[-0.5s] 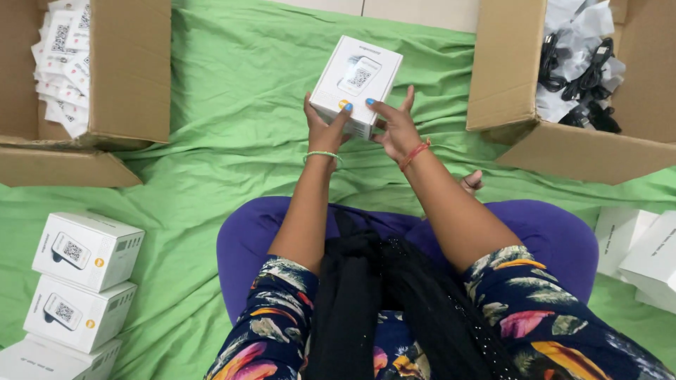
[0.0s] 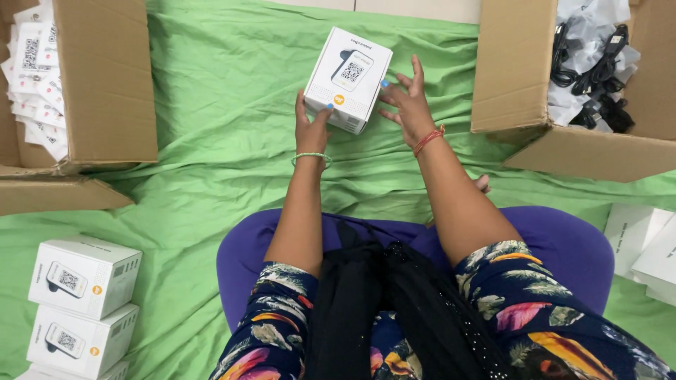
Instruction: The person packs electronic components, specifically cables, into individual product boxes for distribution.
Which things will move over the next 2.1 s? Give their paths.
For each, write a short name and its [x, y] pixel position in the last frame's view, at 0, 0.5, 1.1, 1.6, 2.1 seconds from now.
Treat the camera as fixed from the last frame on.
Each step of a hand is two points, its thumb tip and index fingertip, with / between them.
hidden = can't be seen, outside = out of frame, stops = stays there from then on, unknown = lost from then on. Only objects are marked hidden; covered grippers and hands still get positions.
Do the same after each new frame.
white product box with QR device picture: [349, 79] [358, 96] [349, 92] stops
left hand: [329, 109]/[300, 90] [320, 108]/[309, 93] [337, 109]/[298, 103] [338, 111]/[339, 89] [359, 140]/[351, 85]
right hand: [386, 85]/[416, 58] [390, 76]/[397, 62] [376, 98]/[381, 95] [374, 99]/[375, 117] [410, 61]/[390, 74]

